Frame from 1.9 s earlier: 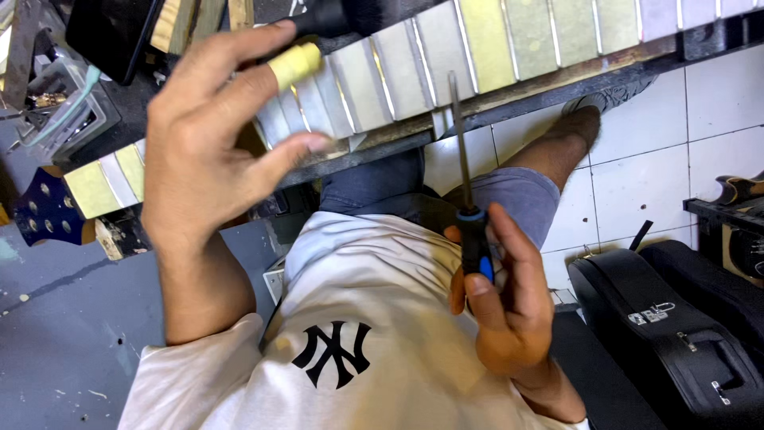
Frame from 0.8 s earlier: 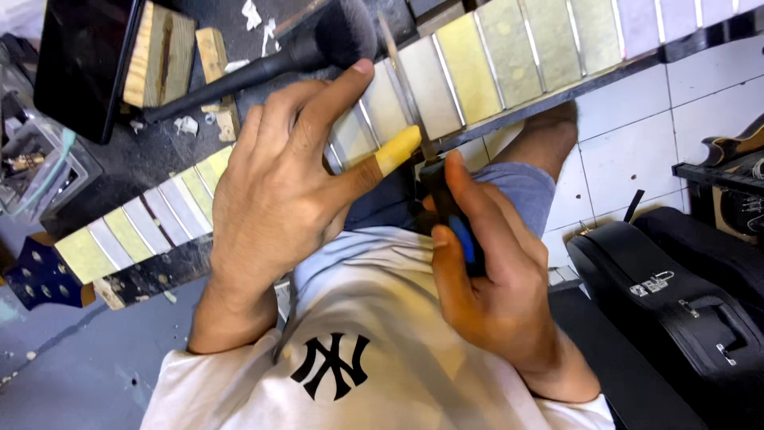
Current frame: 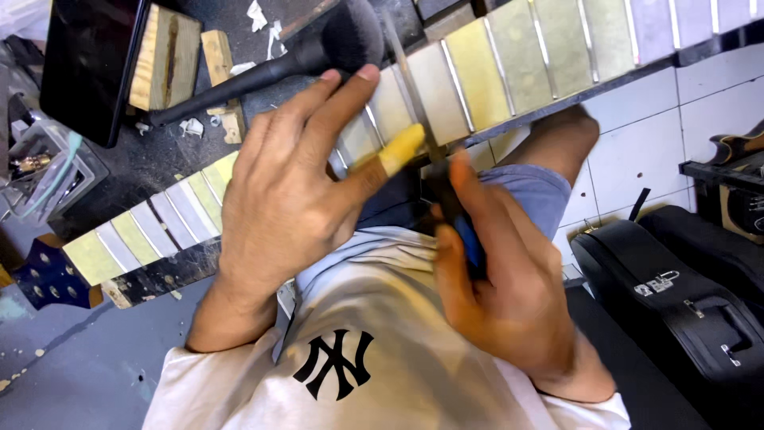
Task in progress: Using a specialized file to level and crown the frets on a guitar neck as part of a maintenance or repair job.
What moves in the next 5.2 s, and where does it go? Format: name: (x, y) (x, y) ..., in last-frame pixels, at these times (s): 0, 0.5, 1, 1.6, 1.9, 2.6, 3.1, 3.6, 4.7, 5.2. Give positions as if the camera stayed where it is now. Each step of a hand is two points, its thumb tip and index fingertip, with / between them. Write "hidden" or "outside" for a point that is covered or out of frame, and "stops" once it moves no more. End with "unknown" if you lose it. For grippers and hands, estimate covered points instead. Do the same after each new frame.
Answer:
fret file with black and blue handle: (434, 153) (426, 135) (438, 165) (463, 236) (468, 165) (439, 177) (464, 229) (468, 244) (443, 188) (440, 162)
left hand: (389, 162)/(414, 145) (386, 160)/(401, 161) (381, 153)/(401, 150) (401, 172)/(376, 158) (392, 171)/(377, 163) (398, 172)/(425, 156) (378, 161)/(422, 147) (394, 164)/(390, 161) (379, 156)/(430, 139) (398, 178)/(397, 176)
right hand: (455, 236)/(471, 175) (447, 228)/(456, 160) (455, 250)/(473, 184) (472, 296)/(479, 246) (475, 235)/(498, 179) (452, 252)/(468, 199) (472, 288)/(490, 237) (481, 292)/(493, 246) (461, 259)/(468, 207) (451, 250)/(470, 189)

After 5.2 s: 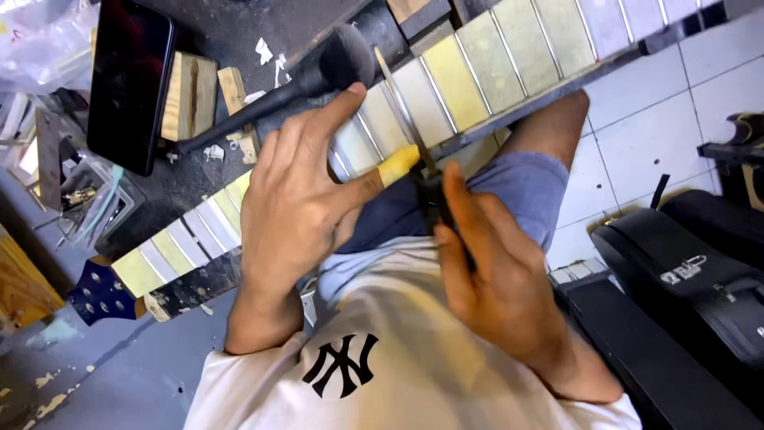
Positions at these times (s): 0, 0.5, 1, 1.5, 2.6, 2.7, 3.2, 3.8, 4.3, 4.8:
fret file with black and blue handle: (430, 165) (443, 197) (454, 214) (464, 234) (440, 193) (460, 231) (435, 183) (445, 202) (450, 182) (448, 211)
left hand: (394, 182)/(393, 181) (384, 172)/(389, 184) (387, 169)/(403, 176) (382, 167)/(418, 157) (371, 159)/(401, 149) (372, 164)/(401, 158) (400, 171)/(419, 148) (386, 163)/(419, 160) (395, 164)/(394, 155) (390, 164)/(382, 137)
right hand: (448, 243)/(457, 186) (458, 259)/(468, 206) (469, 270)/(474, 228) (479, 273)/(478, 243) (461, 259)/(458, 213) (477, 270)/(478, 233) (459, 255)/(464, 205) (464, 263)/(469, 217) (473, 248)/(477, 188) (463, 273)/(473, 231)

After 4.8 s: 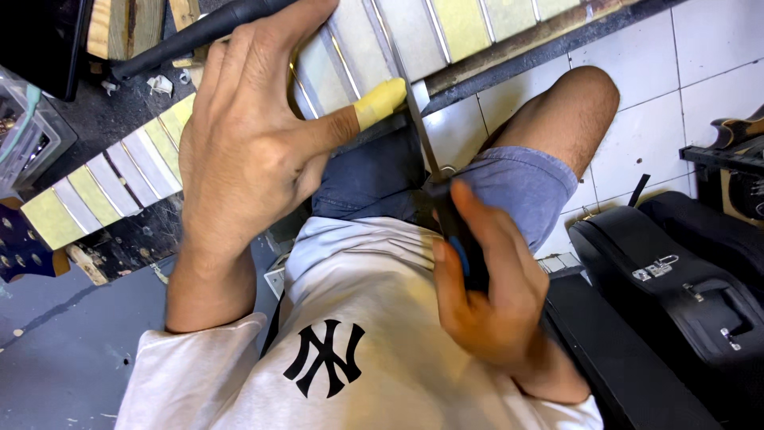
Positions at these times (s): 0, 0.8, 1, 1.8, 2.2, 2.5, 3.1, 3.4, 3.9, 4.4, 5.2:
fret file with black and blue handle: (433, 167) (409, 82) (450, 187) (437, 172) (411, 112) (416, 111) (439, 165) (419, 122) (424, 164) (404, 74) (402, 81)
left hand: (369, 100)/(361, 64) (373, 106)/(380, 82) (367, 95)/(386, 98) (343, 94)/(361, 95) (338, 94)/(381, 80) (332, 93)/(374, 95) (323, 91)/(374, 82) (334, 91)/(372, 87) (350, 94)/(348, 81) (344, 91)/(376, 70) (345, 86)/(379, 73)
right hand: (444, 241)/(461, 192) (430, 172)/(424, 112) (461, 243)/(459, 203) (452, 238)/(451, 200) (442, 191)/(426, 143) (441, 200)/(435, 136) (450, 228)/(450, 174) (429, 198)/(432, 131) (442, 233)/(433, 182) (418, 179)/(427, 108) (416, 177)/(420, 97)

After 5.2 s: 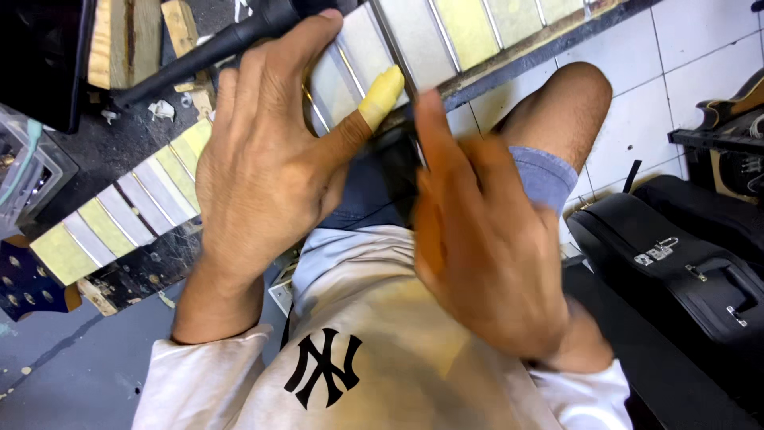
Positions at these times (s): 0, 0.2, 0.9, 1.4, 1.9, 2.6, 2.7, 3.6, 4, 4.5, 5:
fret file with black and blue handle: (412, 93) (435, 150) (443, 170) (415, 117) (412, 92) (425, 124) (417, 114) (449, 178) (453, 174) (443, 164) (442, 163)
left hand: (356, 102)/(390, 87) (374, 113)/(377, 79) (355, 109)/(399, 89) (366, 104)/(377, 76) (365, 104)/(389, 78) (375, 114)/(351, 54) (361, 103)/(378, 89) (351, 117)/(394, 81) (350, 117)/(390, 87) (368, 109)/(357, 58) (366, 109)/(371, 104)
right hand: (430, 185)/(433, 109) (455, 218)/(453, 163) (462, 228)/(458, 186) (444, 195)/(437, 145) (439, 179)/(434, 130) (450, 210)/(440, 155) (457, 204)/(428, 144) (468, 247)/(448, 183) (470, 225)/(463, 173) (470, 226)/(456, 187) (468, 235)/(448, 183)

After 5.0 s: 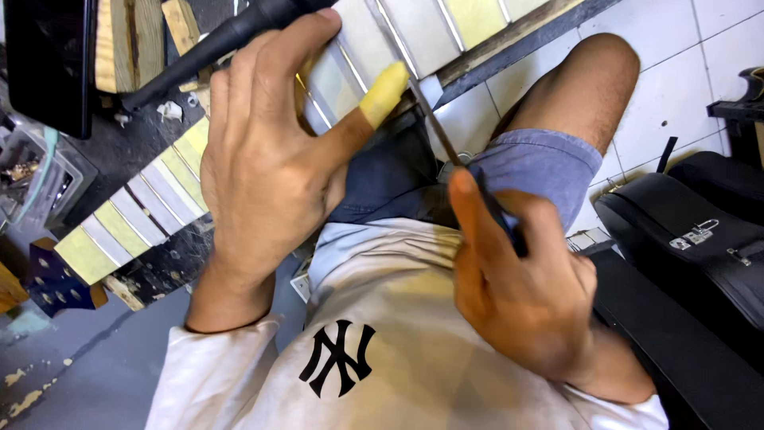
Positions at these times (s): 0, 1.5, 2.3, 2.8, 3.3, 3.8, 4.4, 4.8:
fret file with black and blue handle: (452, 155) (429, 100) (438, 127) (494, 157) (469, 182) (439, 120) (459, 179) (464, 182)
left hand: (369, 103)/(373, 98) (382, 111)/(397, 87) (382, 117)/(393, 87) (367, 102)/(352, 130) (373, 105)/(341, 42) (392, 118)/(386, 92) (357, 107)/(395, 90) (333, 109)/(389, 60)
right hand: (483, 230)/(460, 176) (468, 191)/(467, 145) (462, 195)/(462, 162) (520, 222)/(528, 165) (498, 244)/(488, 208) (473, 201)/(460, 154) (483, 242)/(468, 193) (486, 252)/(473, 194)

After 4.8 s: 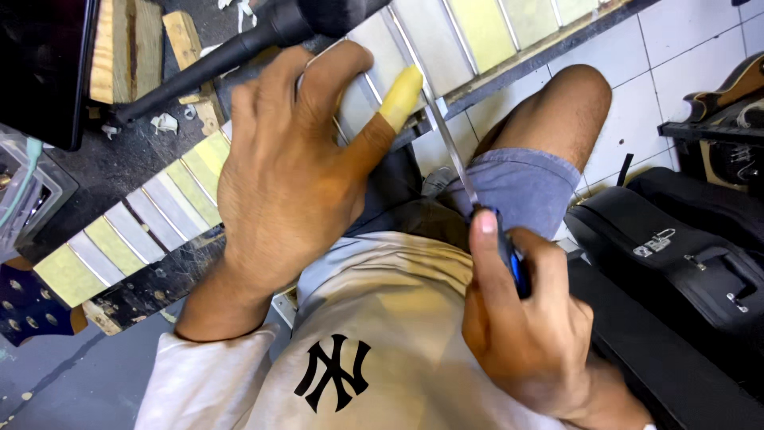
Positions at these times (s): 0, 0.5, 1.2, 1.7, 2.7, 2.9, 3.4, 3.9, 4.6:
fret file with black and blue handle: (470, 195) (456, 160) (459, 191) (430, 102) (449, 129) (452, 151) (432, 107) (476, 197) (431, 107)
left hand: (346, 125)/(408, 80) (351, 116)/(404, 87) (364, 130)/(391, 129) (381, 130)/(413, 109) (368, 115)/(406, 89) (351, 117)/(411, 84) (356, 135)/(404, 104) (328, 135)/(414, 105) (386, 125)/(387, 121)
right hand: (491, 261)/(480, 207) (471, 240)/(466, 174) (486, 262)/(470, 222) (467, 196)/(459, 130) (472, 216)/(461, 143) (487, 208)/(464, 163) (455, 204)/(445, 134) (497, 248)/(491, 209) (449, 191)/(455, 125)

